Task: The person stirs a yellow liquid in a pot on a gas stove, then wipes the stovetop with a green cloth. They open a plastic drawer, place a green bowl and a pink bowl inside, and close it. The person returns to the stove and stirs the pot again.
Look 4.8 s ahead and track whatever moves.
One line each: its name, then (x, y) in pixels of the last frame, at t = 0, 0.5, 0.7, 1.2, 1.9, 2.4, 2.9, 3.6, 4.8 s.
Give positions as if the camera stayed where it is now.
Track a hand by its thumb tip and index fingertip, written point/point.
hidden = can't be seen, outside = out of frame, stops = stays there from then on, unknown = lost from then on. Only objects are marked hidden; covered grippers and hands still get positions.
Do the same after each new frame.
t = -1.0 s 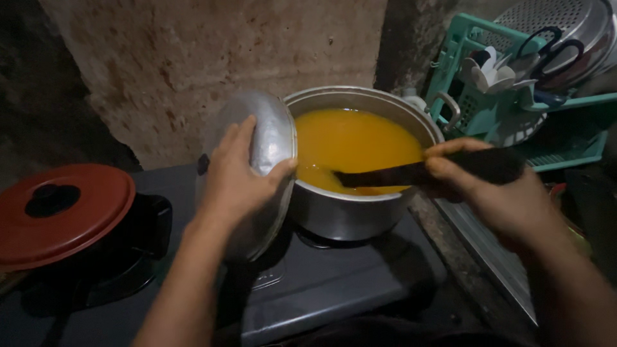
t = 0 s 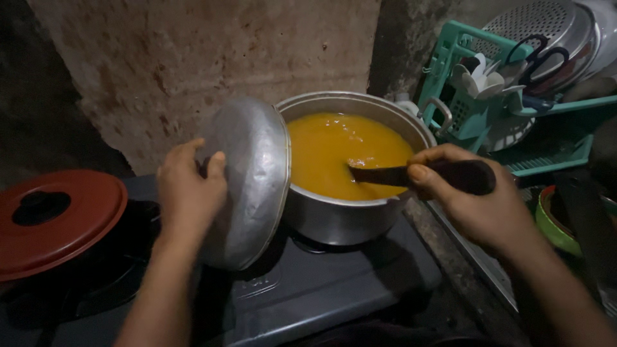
large aluminum pot lid with black knob: (245, 183) (241, 181) (236, 173) (180, 153) (123, 208) (134, 220) (145, 227) (145, 231) (146, 233)
dark long-handled ladle: (419, 175) (382, 189) (382, 187) (386, 187) (382, 182) (430, 160) (445, 154) (413, 168) (418, 170)
left hand: (219, 160)/(199, 144) (205, 163)/(205, 153) (189, 150)/(190, 138) (113, 114)/(124, 87) (145, 178)/(146, 163) (158, 180)/(161, 174) (164, 185)/(165, 173) (168, 187)/(169, 174) (167, 191)/(165, 179)
right hand: (409, 171)/(411, 170) (378, 187)/(373, 182) (381, 188)/(376, 183) (383, 184)/(379, 179) (383, 179)/(379, 172) (433, 154)/(430, 149) (441, 152)/(443, 145) (403, 163)/(405, 161) (423, 164)/(422, 157)

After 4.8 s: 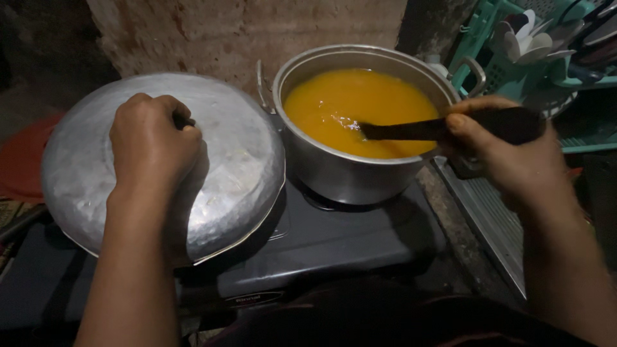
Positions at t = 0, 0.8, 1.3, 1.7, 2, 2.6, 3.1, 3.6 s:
large aluminum pot lid with black knob: (164, 169) (159, 171) (152, 171) (151, 170) (151, 170) (157, 171) stops
dark long-handled ladle: (448, 128) (478, 117) (444, 121) (407, 130) (400, 127) (445, 117) (473, 113) (443, 118)
right hand: (455, 122)/(455, 115) (472, 112)/(474, 109) (441, 116)/(438, 112) (403, 126)/(400, 125) (404, 121)/(400, 117) (447, 113)/(446, 107) (466, 109)/(466, 101) (440, 116)/(438, 112)

